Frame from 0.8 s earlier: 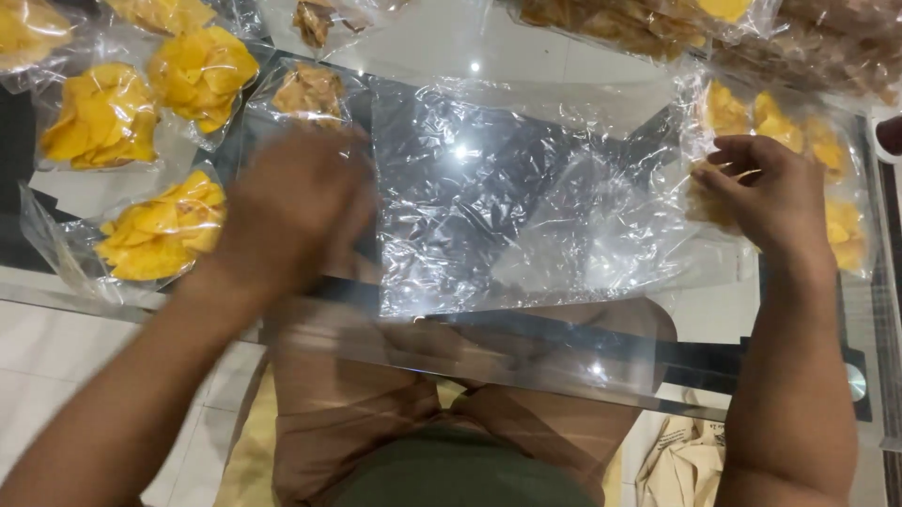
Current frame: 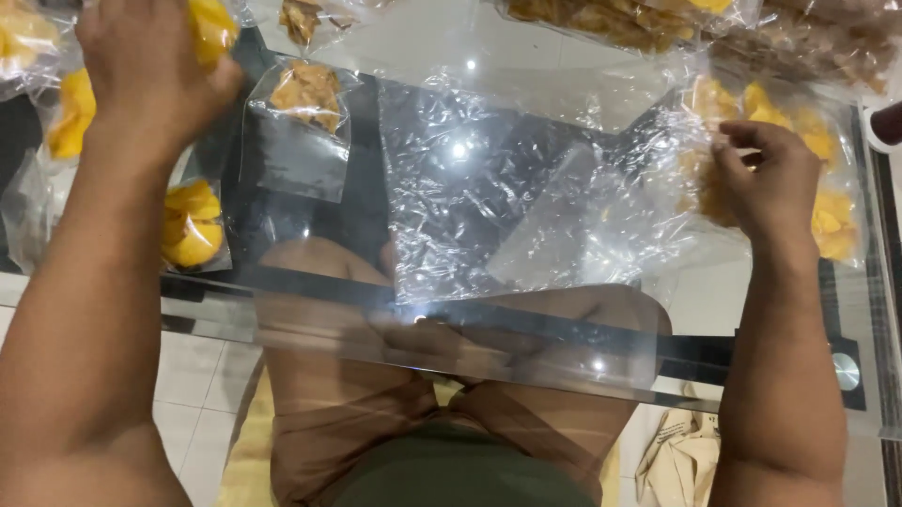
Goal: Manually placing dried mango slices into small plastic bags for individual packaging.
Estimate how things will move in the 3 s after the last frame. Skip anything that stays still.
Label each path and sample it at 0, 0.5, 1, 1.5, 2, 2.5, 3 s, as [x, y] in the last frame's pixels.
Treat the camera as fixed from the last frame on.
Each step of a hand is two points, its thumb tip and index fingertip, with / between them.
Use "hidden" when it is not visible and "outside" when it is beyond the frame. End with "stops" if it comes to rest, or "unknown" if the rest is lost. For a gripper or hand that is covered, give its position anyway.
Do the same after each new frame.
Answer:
small clear bag of yellow mango slices: [206, 28] [366, 92] [583, 180] [556, 212] [526, 218] [531, 224] [538, 224]
right hand: [720, 144]/[722, 128] [647, 160]/[675, 115] [604, 209]/[611, 177] [592, 168]/[582, 164] [551, 167]/[546, 156] [560, 171]/[554, 158] [581, 179]/[570, 160]

